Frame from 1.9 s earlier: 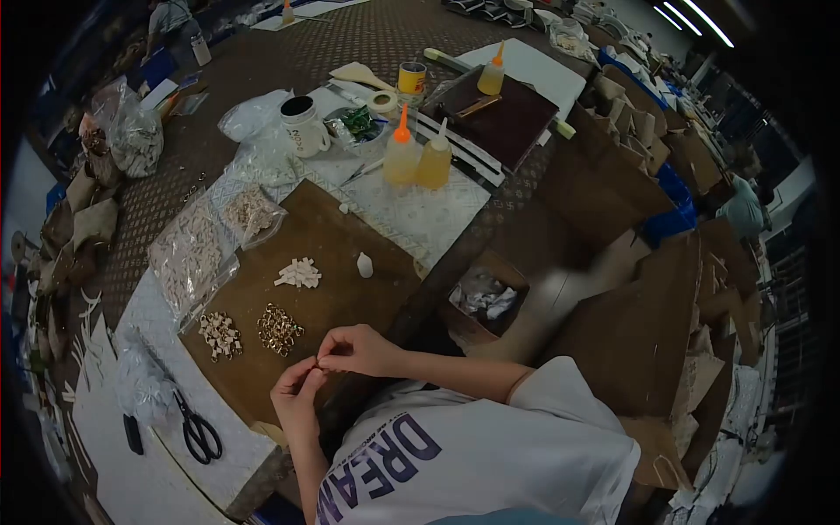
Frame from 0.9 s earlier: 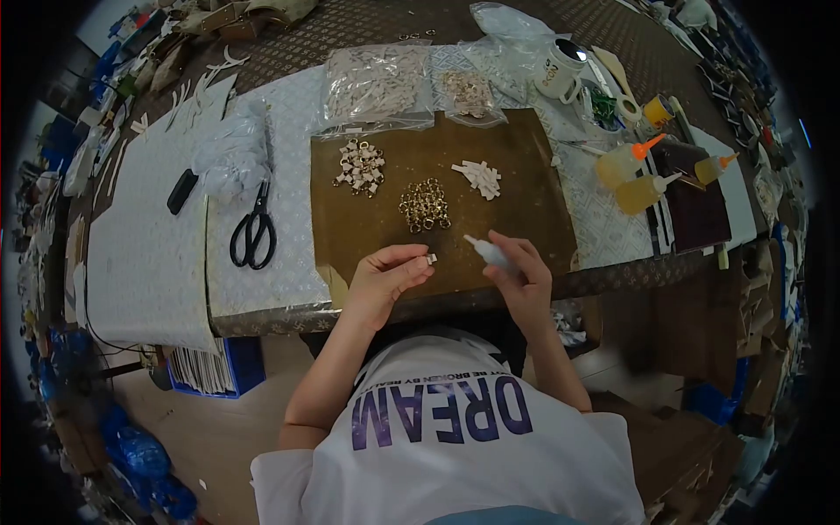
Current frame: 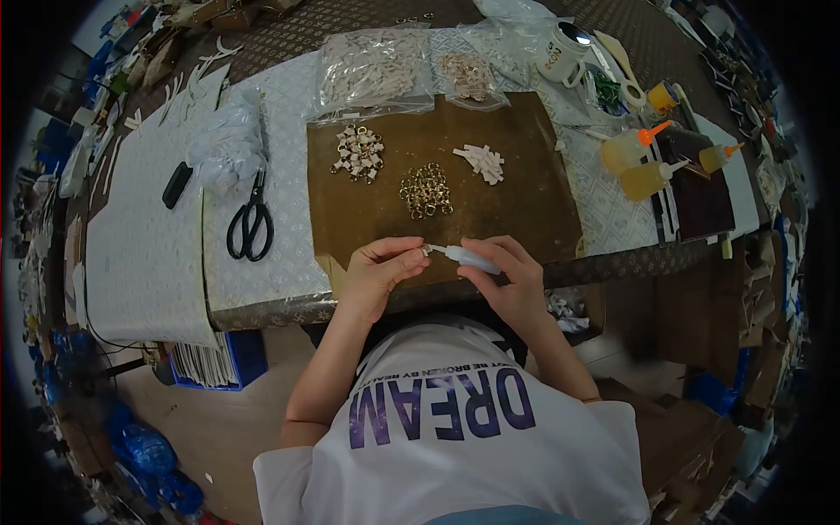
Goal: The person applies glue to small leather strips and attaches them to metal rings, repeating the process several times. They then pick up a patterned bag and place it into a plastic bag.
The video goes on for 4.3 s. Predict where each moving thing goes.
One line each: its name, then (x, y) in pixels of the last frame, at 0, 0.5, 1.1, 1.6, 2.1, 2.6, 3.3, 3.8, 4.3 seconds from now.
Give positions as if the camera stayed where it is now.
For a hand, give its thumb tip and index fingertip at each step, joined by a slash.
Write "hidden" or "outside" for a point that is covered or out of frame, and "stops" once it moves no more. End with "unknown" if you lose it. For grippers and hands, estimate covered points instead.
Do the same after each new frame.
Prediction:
small white glue bottle: (469, 259) (474, 245) (483, 237) (492, 234) (531, 210) (543, 195) stops
metal ring with folded leather tab: (425, 246) (422, 244) (423, 244) (425, 245) (420, 247) (405, 237) hidden hidden hidden
right hand: (466, 273)/(469, 244) (477, 254)/(471, 232) (479, 250)/(480, 224) (488, 247)/(491, 222) (528, 217)/(534, 199) (547, 200)/(571, 188) (461, 151)/(463, 147) (475, 145)/(477, 139) (463, 231)/(457, 226)

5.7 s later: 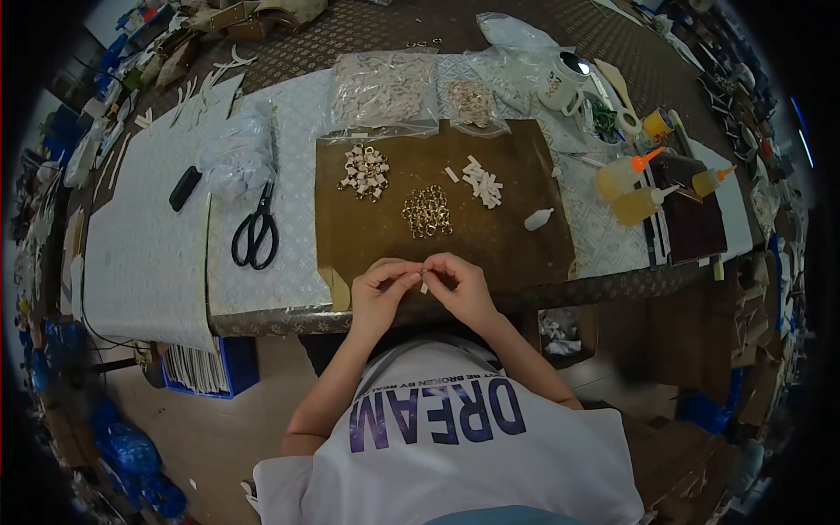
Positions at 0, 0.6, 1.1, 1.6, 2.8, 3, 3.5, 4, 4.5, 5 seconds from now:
metal ring with folded leather tab: (420, 272) (383, 186) hidden hidden hidden hidden hidden hidden hidden hidden
small cream leather strip: (424, 286) (464, 256) (461, 247) (467, 237) (455, 261) (457, 262) (457, 265) (457, 275) (449, 263) (433, 255)
gold metal ring: hidden hidden hidden (456, 235) (451, 262) (449, 261) (448, 262) (447, 262) (446, 262) (428, 256)
left hand: (413, 276)/(416, 267) (383, 193)/(386, 185) (440, 191)/(444, 184) (445, 232)/(452, 222) (446, 261)/(455, 248) (442, 262)/(453, 249) (449, 270)/(455, 256) (452, 274)/(458, 264) (440, 266)/(443, 254) (421, 257)/(425, 246)
right hand: (426, 274)/(427, 268) (470, 246)/(465, 241) (473, 249)/(468, 244) (481, 240)/(476, 236) (471, 260)/(466, 255) (469, 263)/(464, 260) (466, 269)/(465, 263) (463, 278)/(465, 276) (500, 255)/(504, 252) (535, 223)/(539, 208)

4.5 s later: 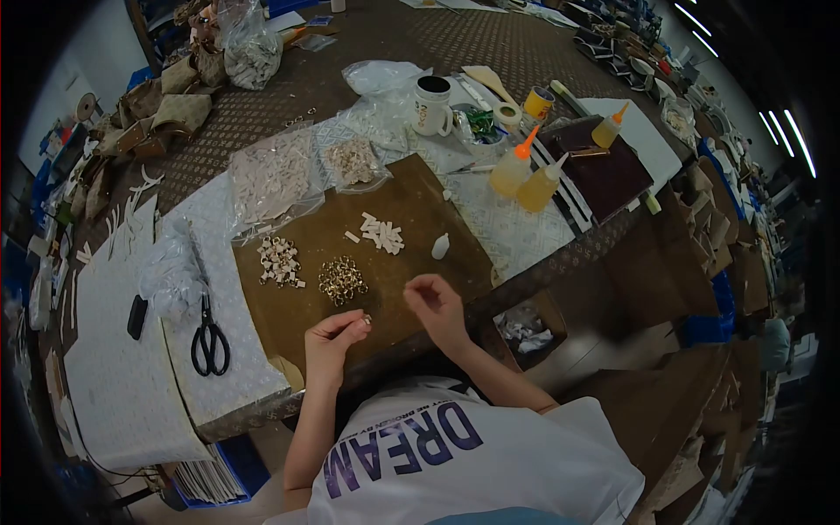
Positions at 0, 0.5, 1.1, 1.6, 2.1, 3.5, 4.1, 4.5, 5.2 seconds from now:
small white glue bottle: (440, 247) (439, 248) (384, 321) (382, 322) (414, 287) (444, 248) stops
small cream leather strip: (367, 319) (350, 317) (348, 321) (350, 324) (348, 324) (332, 320) hidden hidden hidden
gold metal ring: (365, 319) (347, 319) (347, 325) (350, 329) (346, 327) hidden hidden hidden hidden
left hand: (360, 324)/(360, 313) (340, 323)/(341, 311) (338, 327)/(338, 316) (346, 332)/(345, 321) (337, 329)/(338, 318) (332, 321)/(318, 329) (340, 332)/(331, 345) stops
right hand: (408, 295)/(411, 291) (435, 253)/(436, 236) (387, 331)/(378, 308) (386, 333)/(375, 313) (420, 288)/(408, 276) (441, 250)/(457, 235) (347, 242)/(356, 237) (348, 254)/(352, 252) (355, 330)/(351, 325)

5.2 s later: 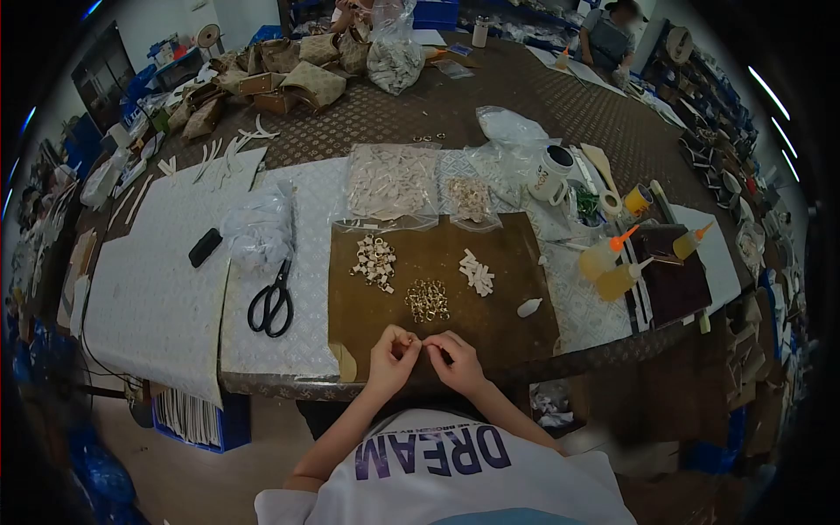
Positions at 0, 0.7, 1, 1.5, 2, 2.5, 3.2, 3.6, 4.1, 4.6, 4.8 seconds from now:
small white glue bottle: (529, 307) (529, 307) (529, 307) (529, 307) (529, 307) (529, 307) (529, 307) (529, 307) (529, 307) (471, 346) (466, 348)
small cream leather strip: hidden (436, 343) (403, 308) hidden hidden hidden hidden hidden hidden hidden hidden
small cream leather strip: hidden hidden (437, 332) (451, 329) (450, 326) (436, 350) (436, 356) (434, 351) (426, 338) stops
gold metal ring: hidden hidden hidden hidden (442, 324) (431, 351) (432, 352) (433, 352) (421, 339) stops
left hand: (416, 342)/(406, 352) (430, 347)/(432, 341) (394, 306)/(397, 300) (421, 286)/(420, 279) (435, 328)/(440, 322) (430, 350)/(439, 342) (432, 355)/(436, 346) (425, 355)/(428, 345) (415, 339)/(418, 330) stops
right hand: (431, 349)/(430, 343) (439, 350)/(441, 348) (444, 336)/(439, 332) (455, 331)/(452, 326) (458, 329)/(453, 324) (446, 350)/(440, 348) (441, 358)/(442, 356) (453, 348)/(452, 343) (525, 309)/(542, 293) (466, 357)/(471, 333) (461, 358)/(465, 335)

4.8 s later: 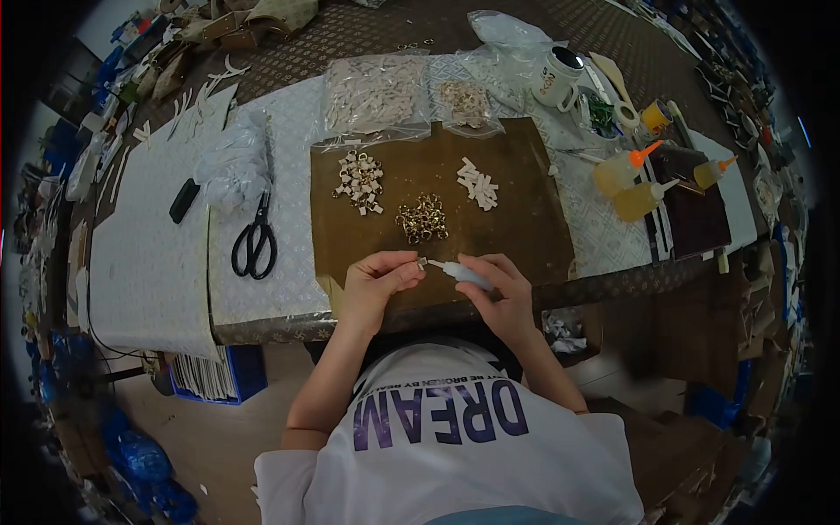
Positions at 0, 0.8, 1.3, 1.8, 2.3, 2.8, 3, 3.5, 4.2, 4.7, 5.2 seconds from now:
small white glue bottle: (466, 274) (458, 275) (503, 243) (534, 227) stops
left hand: (410, 267)/(412, 255) (412, 271)/(414, 261) (406, 265)/(408, 255) (409, 266)/(411, 258) (402, 258)/(383, 263) (400, 263)/(386, 273) (400, 263)/(387, 273) (399, 262)/(382, 274) (396, 261)/(381, 275) (390, 262)/(382, 266) (401, 277)/(404, 266)
right hand: (462, 287)/(464, 258) (457, 288)/(455, 261) (506, 248)/(502, 228) (527, 233)/(538, 213) (532, 234)/(555, 222) (465, 193)/(472, 175) (454, 186)/(455, 174) (462, 175)/(467, 175) (460, 162)/(460, 162) (444, 216)/(436, 213) (413, 285)/(411, 279)

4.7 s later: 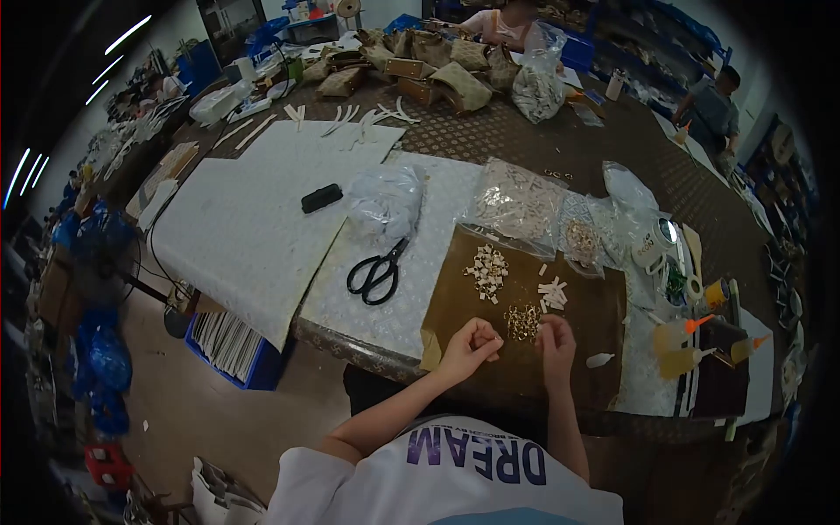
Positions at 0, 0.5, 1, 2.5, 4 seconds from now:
left hand: (498, 343)/(491, 344) (500, 358)/(505, 351) (515, 360)/(520, 356) (489, 309)/(495, 302) (519, 344)/(526, 340)
right hand: (547, 326)/(541, 321) (506, 367)/(504, 363) (523, 369)/(521, 372) (537, 367)/(529, 359) (523, 358)/(522, 355)

